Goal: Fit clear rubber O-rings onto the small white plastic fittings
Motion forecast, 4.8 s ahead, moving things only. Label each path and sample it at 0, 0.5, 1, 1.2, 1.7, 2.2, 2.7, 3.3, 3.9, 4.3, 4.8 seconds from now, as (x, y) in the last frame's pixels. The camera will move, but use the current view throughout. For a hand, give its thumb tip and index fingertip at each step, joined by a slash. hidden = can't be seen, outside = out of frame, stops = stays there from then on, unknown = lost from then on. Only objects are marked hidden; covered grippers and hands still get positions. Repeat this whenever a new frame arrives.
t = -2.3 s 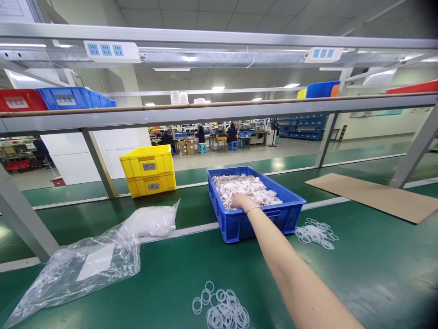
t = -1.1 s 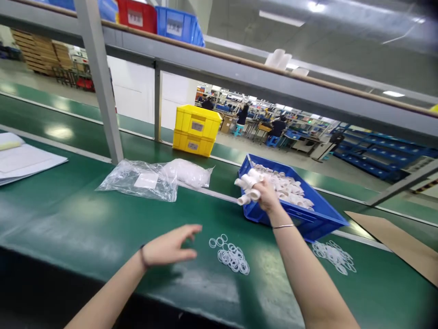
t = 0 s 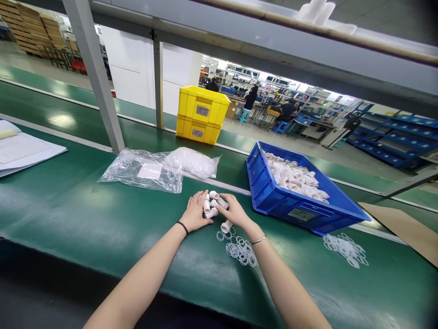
white plastic fitting: hidden hidden hidden (188, 209) (196, 211) (197, 207) (194, 208) (186, 199) (187, 199) (185, 197) (179, 192)
white plastic fitting: (226, 226) (223, 220) (227, 223) (231, 224) (238, 216) hidden hidden hidden (228, 218) stops
white plastic fitting: hidden (202, 194) (202, 194) (202, 194) (202, 194) (202, 194) (202, 194) (199, 195) (201, 185) stops
white plastic fitting: hidden (220, 206) (220, 206) (220, 206) (220, 206) (220, 206) (220, 206) (220, 206) (220, 206) (220, 206) (216, 198)
left hand: (212, 222)/(208, 192) (204, 224)/(202, 190) (200, 217)/(197, 190) (196, 217)/(190, 191) (202, 212)/(207, 202) (205, 207)/(204, 205) (204, 213)/(204, 204) (194, 196)/(193, 198) (195, 197)/(194, 198) (193, 195)/(191, 197) (183, 192)/(182, 190)
right hand: (218, 207)/(219, 196) (229, 219)/(229, 205) (235, 219)/(231, 212) (232, 225)/(230, 214) (235, 221)/(236, 208) (219, 220)/(214, 216) (214, 222)/(212, 217) (203, 202)/(200, 196) (199, 189)/(199, 186) (203, 185)/(206, 182) (216, 198)/(215, 190)

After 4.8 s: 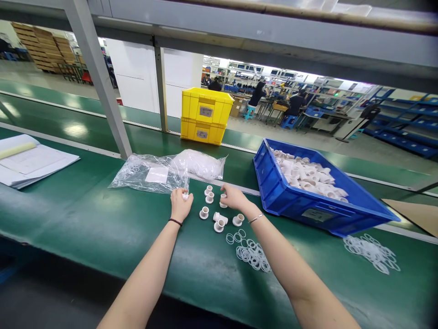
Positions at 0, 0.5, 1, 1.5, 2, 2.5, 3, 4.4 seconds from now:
white plastic fitting: (185, 196) (185, 191) (194, 192) (229, 236) (232, 224) (260, 226) (248, 227) (252, 226)
white plastic fitting: (220, 218) (220, 218) (222, 210) (221, 203) stops
clear rubber O-ring: hidden hidden hidden (242, 233) (242, 233) (255, 223) (246, 228) (247, 227)
left hand: (189, 195)/(188, 194) (189, 192)/(185, 189) (196, 193)/(195, 187) (229, 234)/(232, 237) (227, 222)/(232, 220) (258, 227)/(249, 224) (250, 235)/(245, 226) (248, 230)/(244, 225)
right hand: (223, 201)/(222, 193) (228, 218)/(226, 210) (224, 210)/(221, 205) (243, 210)/(243, 215) (242, 228)/(238, 222) (257, 220)/(256, 222) (251, 229)/(249, 230) (252, 224)/(249, 226)

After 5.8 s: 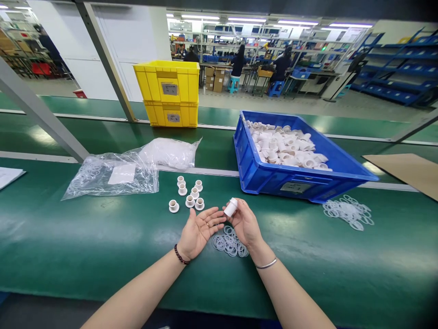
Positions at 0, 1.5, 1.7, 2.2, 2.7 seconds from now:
white plastic fitting: (231, 207) (277, 209) (274, 212) stops
white plastic fitting: (200, 204) (200, 204) (200, 204) (203, 206) (208, 214)
clear rubber O-ring: hidden (213, 225) (213, 225) (213, 225) (219, 216)
left hand: (193, 207)/(219, 209) (190, 201)/(190, 208) (198, 207)/(200, 203) (204, 212)/(199, 209) (212, 215)/(213, 212)
right hand: (239, 201)/(235, 202) (268, 201)/(280, 193) (236, 207)/(234, 202) (213, 229)/(211, 221) (222, 216)/(219, 213)

